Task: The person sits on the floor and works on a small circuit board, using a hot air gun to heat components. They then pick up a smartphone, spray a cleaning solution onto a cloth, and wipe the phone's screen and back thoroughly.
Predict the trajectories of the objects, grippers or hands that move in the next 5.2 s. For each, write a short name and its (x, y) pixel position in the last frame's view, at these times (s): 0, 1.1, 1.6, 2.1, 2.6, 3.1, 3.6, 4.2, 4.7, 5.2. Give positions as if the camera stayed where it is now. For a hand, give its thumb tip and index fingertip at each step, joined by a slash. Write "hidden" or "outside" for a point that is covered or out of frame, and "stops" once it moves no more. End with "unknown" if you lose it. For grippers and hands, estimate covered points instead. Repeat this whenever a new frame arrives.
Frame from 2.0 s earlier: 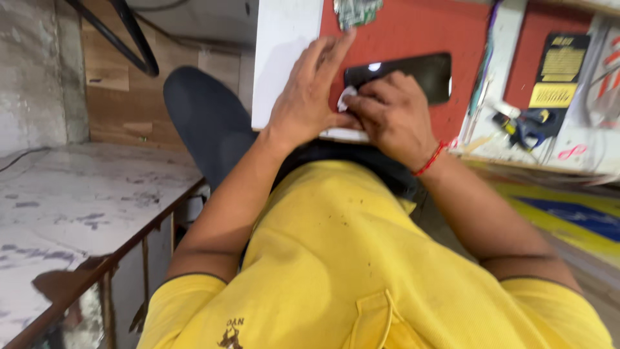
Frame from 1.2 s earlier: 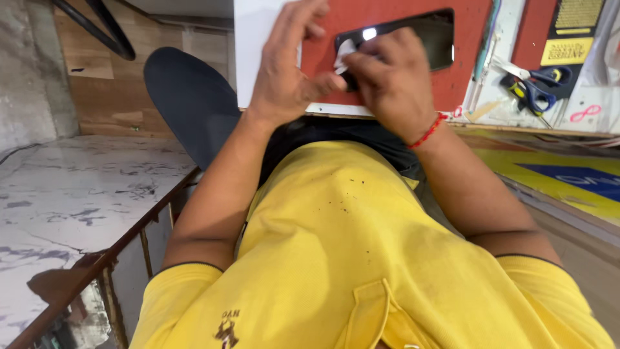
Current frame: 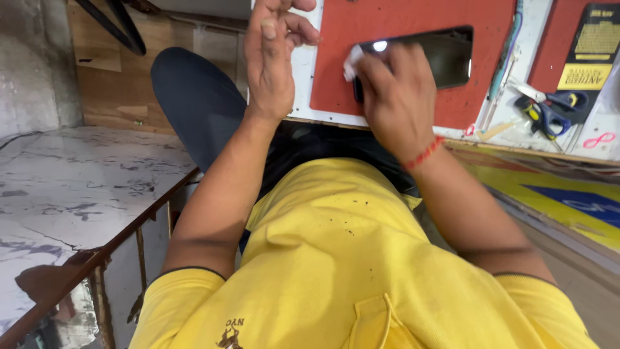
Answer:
small white cloth: (352, 63) (423, 16) (393, 47) (402, 98) (356, 88) (368, 91) (432, 82) (474, 60) (470, 60) (382, 82)
black smartphone: (417, 62) (416, 49) (417, 64) (422, 64) (419, 57) (418, 55) (419, 60) (418, 51) stops
left hand: (265, 34)/(298, 5) (369, 106)/(370, 1) (363, 110)/(377, 14) (358, 109)/(374, 18) (359, 112)/(373, 15) (358, 104)/(371, 16) (364, 109)/(373, 29) (369, 99)/(374, 23) (368, 104)/(367, 20) (367, 105)/(367, 23)
right hand: (360, 73)/(358, 65) (423, 50)/(418, 33) (402, 77)/(397, 70) (403, 106)/(396, 101) (368, 89)/(366, 85) (395, 101)/(392, 98) (415, 85)/(421, 87) (463, 68)/(465, 69) (477, 56)/(481, 56) (411, 95)/(408, 89)

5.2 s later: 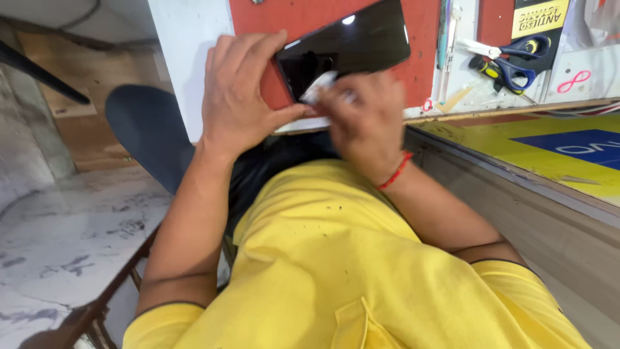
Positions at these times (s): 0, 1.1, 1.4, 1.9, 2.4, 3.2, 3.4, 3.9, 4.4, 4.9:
small white cloth: (319, 88) (291, 51) (298, 40) (286, 60) (273, 70) (276, 73) (282, 86) (282, 96) (269, 69) (298, 29)
black smartphone: (343, 51) (350, 53) (344, 54) (344, 59) (342, 61) (339, 60) (333, 55) (329, 60) (337, 58) (331, 63)
left hand: (310, 115)/(280, 37) (313, 119)/(281, 35) (311, 117)/(278, 32) (309, 119)/(270, 29) (306, 121)/(267, 32) (305, 118)/(262, 27) (302, 114)/(260, 25) (297, 118)/(256, 28) stops
right hand: (351, 94)/(346, 89) (322, 62)/(318, 58) (321, 58)/(316, 53) (301, 89)/(286, 79) (294, 80)/(282, 72) (283, 75)/(279, 69) (290, 96)/(287, 90) (285, 95)/(280, 90) (283, 81)/(277, 76) (305, 58)/(291, 51)

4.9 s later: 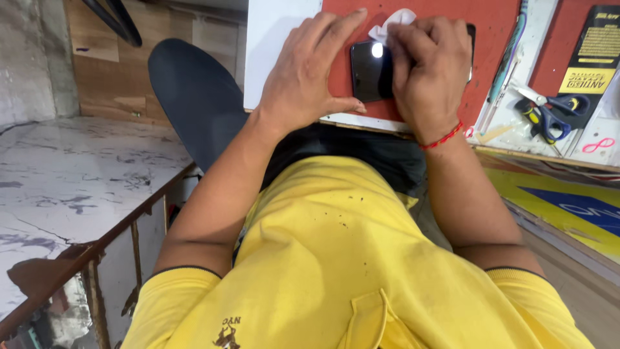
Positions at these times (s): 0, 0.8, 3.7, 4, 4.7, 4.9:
small white cloth: (393, 24) (439, 21) hidden (430, 39) (452, 27) (368, 30)
black smartphone: (411, 64) (410, 61) (396, 75) (396, 75) (415, 51) (417, 54)
right hand: (389, 53)/(380, 43) (433, 47)/(431, 40) outside (438, 54)/(441, 39) (450, 56)/(445, 40) (396, 61)/(384, 47)

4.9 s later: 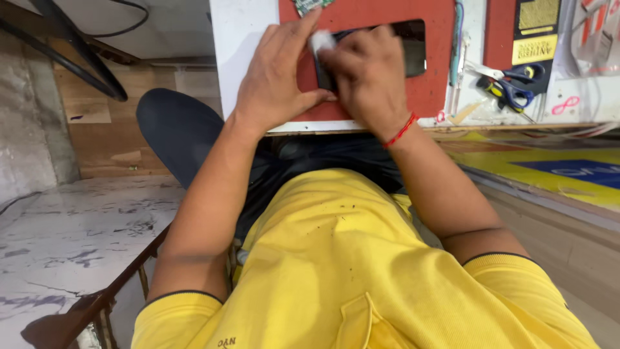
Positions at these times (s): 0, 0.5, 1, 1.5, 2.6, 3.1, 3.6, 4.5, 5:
small white cloth: (323, 42) (311, 63) (343, 83) (366, 78) (317, 46) (364, 7) outside (421, 46) (312, 68)
left hand: (331, 102)/(321, 10) (332, 109)/(313, 12) (331, 114)/(311, 11) (330, 113)/(315, 24) (338, 107)/(324, 7) (335, 112)/(322, 11) (336, 116)/(316, 15) (336, 111)/(323, 11) (334, 109)/(324, 10)
right hand: (354, 64)/(339, 54) (339, 74)/(328, 71) (364, 90)/(357, 89) (385, 85)/(379, 82) (344, 56)/(342, 51) (380, 31)/(377, 22) (423, 24)/(420, 19) (408, 83)/(402, 65) (359, 80)/(349, 65)

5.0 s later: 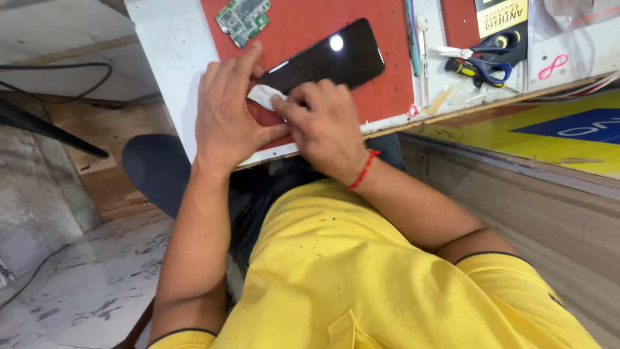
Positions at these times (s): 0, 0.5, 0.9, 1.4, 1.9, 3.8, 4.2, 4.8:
small white cloth: (265, 96) (324, 30) (311, 50) (278, 114) (266, 125) hidden hidden (245, 205)
black smartphone: (322, 66) (324, 66) (326, 67) (332, 65) (333, 68) (321, 73) (322, 77) (322, 80)
left hand: (298, 130)/(259, 41) (298, 134)/(255, 44) (296, 136)/(252, 43) (294, 137)/(248, 55) (293, 140)/(240, 55) (293, 139)/(248, 57) (298, 139)/(245, 56) (174, 148)/(196, 60)
right hand: (315, 97)/(301, 85) (343, 56)/(335, 47) (340, 63)/(330, 57) (304, 107)/(290, 106) (296, 112)/(278, 118) unknown

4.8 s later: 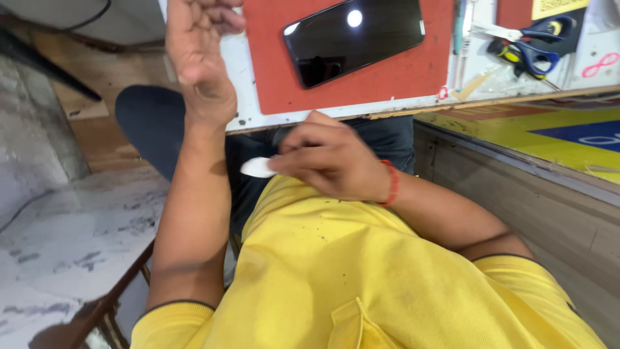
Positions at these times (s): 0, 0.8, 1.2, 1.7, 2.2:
small white cloth: (258, 168) (414, 45) (348, 51) (344, 71) (386, 8)
left hand: (191, 91)/outside (313, 70)/(306, 46) (336, 69)/(333, 60) (318, 62)/(320, 62) (267, 104)/(262, 104)
right hand: (293, 165)/(277, 162) (417, 52)/(410, 40) (369, 76)/(361, 52) (361, 58)/(355, 53) outside

